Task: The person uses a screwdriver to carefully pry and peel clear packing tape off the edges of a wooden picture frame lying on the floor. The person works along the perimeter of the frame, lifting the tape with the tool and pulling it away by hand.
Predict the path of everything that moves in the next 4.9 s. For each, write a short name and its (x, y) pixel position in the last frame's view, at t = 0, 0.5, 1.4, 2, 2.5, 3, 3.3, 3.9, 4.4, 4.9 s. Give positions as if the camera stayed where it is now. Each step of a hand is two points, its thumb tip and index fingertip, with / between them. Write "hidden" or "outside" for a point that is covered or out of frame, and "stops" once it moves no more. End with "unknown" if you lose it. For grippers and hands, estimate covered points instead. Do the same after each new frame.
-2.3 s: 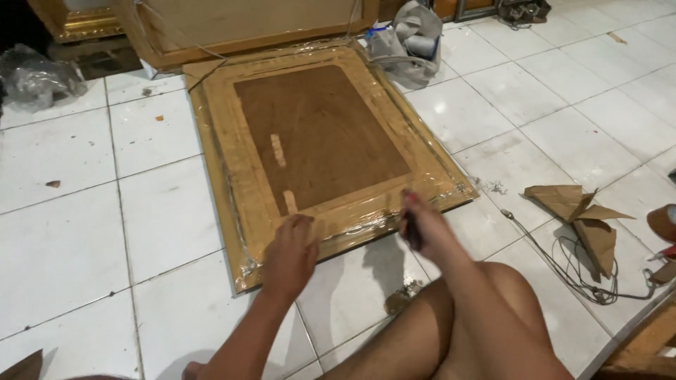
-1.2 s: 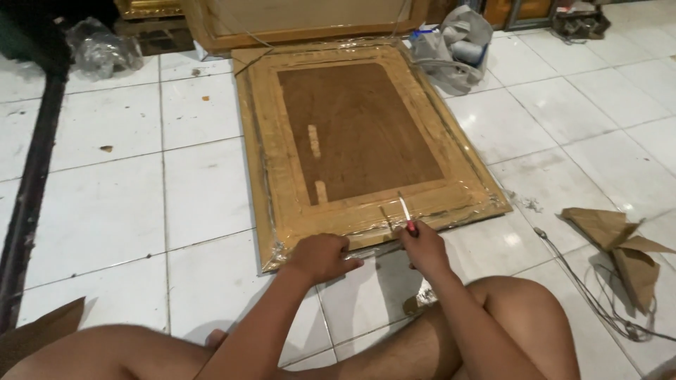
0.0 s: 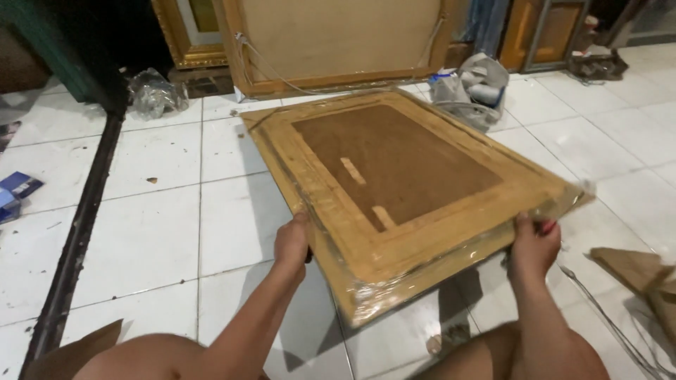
wooden picture frame with brown backing: (393, 167) (340, 180) (326, 171) (259, 177) stops
red and black handled screwdriver: (547, 225) (517, 176) (495, 241) (422, 239) (412, 231) (417, 249) stops
left hand: (303, 212)/(315, 225) (398, 262)/(410, 283) (370, 243)/(364, 256) (298, 255)/(305, 264) (345, 274)/(342, 246) (353, 272)/(352, 246) (346, 270)/(353, 244) (351, 271)/(354, 243) stops
right hand: (522, 214)/(534, 226) (497, 182)/(504, 197) (479, 244)/(480, 241) (410, 246)/(413, 243) (404, 236)/(407, 239) (415, 257)/(419, 248) (417, 261)/(413, 251) (421, 265)/(416, 254) stops

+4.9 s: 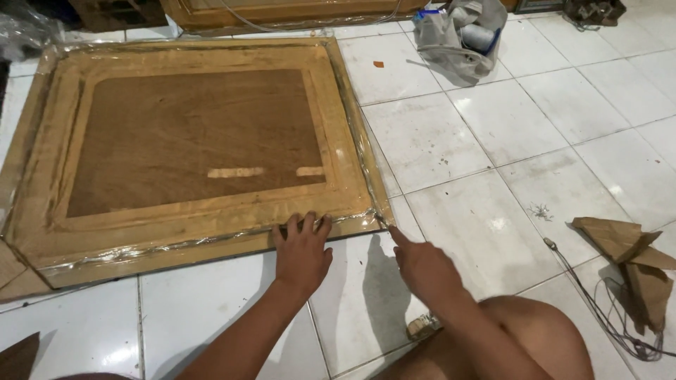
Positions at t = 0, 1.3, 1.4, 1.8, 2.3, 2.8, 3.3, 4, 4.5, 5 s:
red and black handled screwdriver: (392, 230) (426, 200) (404, 203) (391, 193) (381, 207) (388, 208) (395, 206) (394, 236) (415, 216) (398, 229)
left hand: (327, 250)/(327, 222) (328, 252)/(325, 216) (329, 254)/(326, 217) (336, 256)/(327, 218) (339, 255)/(327, 217) (335, 257)/(327, 218) (338, 260)/(328, 217) (370, 236)/(370, 209) (375, 248)/(374, 219) (374, 265)/(378, 222)
right hand: (400, 250)/(393, 233) (414, 192)/(411, 213) (390, 214)/(395, 212) (386, 209)/(385, 199) (382, 221)/(375, 205) (382, 222)/(382, 215) (386, 209)/(388, 213) (395, 236)/(405, 241) (422, 225)/(423, 219) (404, 233)/(398, 227)

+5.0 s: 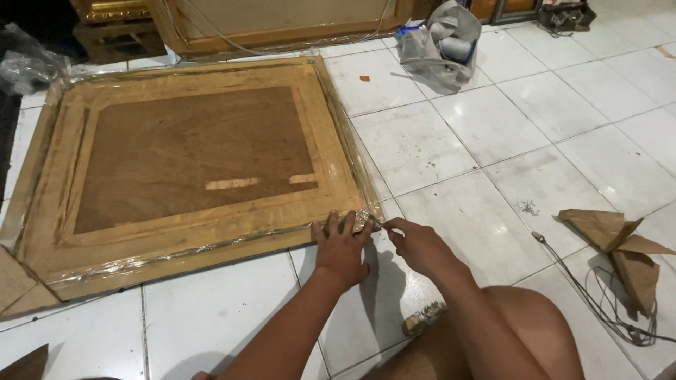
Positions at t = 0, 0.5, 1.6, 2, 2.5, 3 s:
red and black handled screwdriver: (389, 230) (379, 243) (378, 229) (374, 206) (382, 217) (376, 231)
left hand: (368, 266)/(370, 225) (361, 267)/(361, 224) (343, 252)/(330, 218) (341, 240)/(340, 220) (346, 244)/(343, 214) (349, 252)/(343, 213)
right hand: (393, 233)/(389, 229) (381, 243)/(372, 247) (380, 237)/(384, 232) (376, 220)/(376, 216) (379, 220)/(378, 221) (380, 241)/(382, 240)

